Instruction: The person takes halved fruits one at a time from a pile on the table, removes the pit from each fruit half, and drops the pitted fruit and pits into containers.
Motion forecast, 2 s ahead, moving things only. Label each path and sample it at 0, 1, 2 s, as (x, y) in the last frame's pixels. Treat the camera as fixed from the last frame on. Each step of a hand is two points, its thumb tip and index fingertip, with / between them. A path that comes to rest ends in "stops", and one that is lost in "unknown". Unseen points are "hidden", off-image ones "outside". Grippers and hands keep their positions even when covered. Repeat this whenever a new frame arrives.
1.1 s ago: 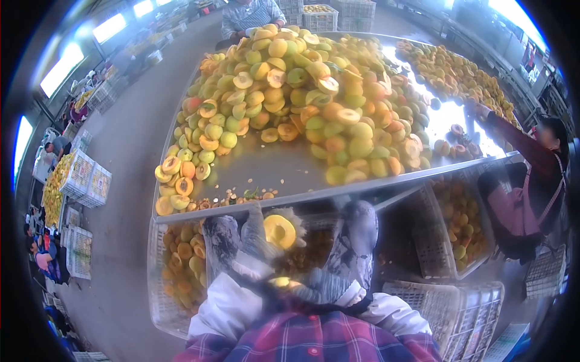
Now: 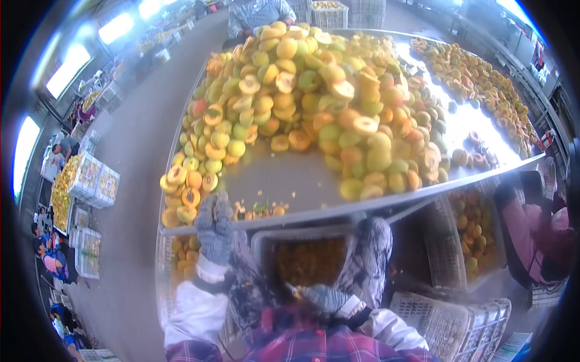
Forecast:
yellow peach half: (279, 143) (260, 172) (285, 239)
small metal pitting tool: (294, 291) hidden (296, 243)
left hand: (231, 204)/(226, 196) (251, 157)/(273, 160) (279, 228)/(287, 220)
right hand: (305, 300)/(294, 294) (316, 260)/(311, 253) (293, 255)/(293, 239)

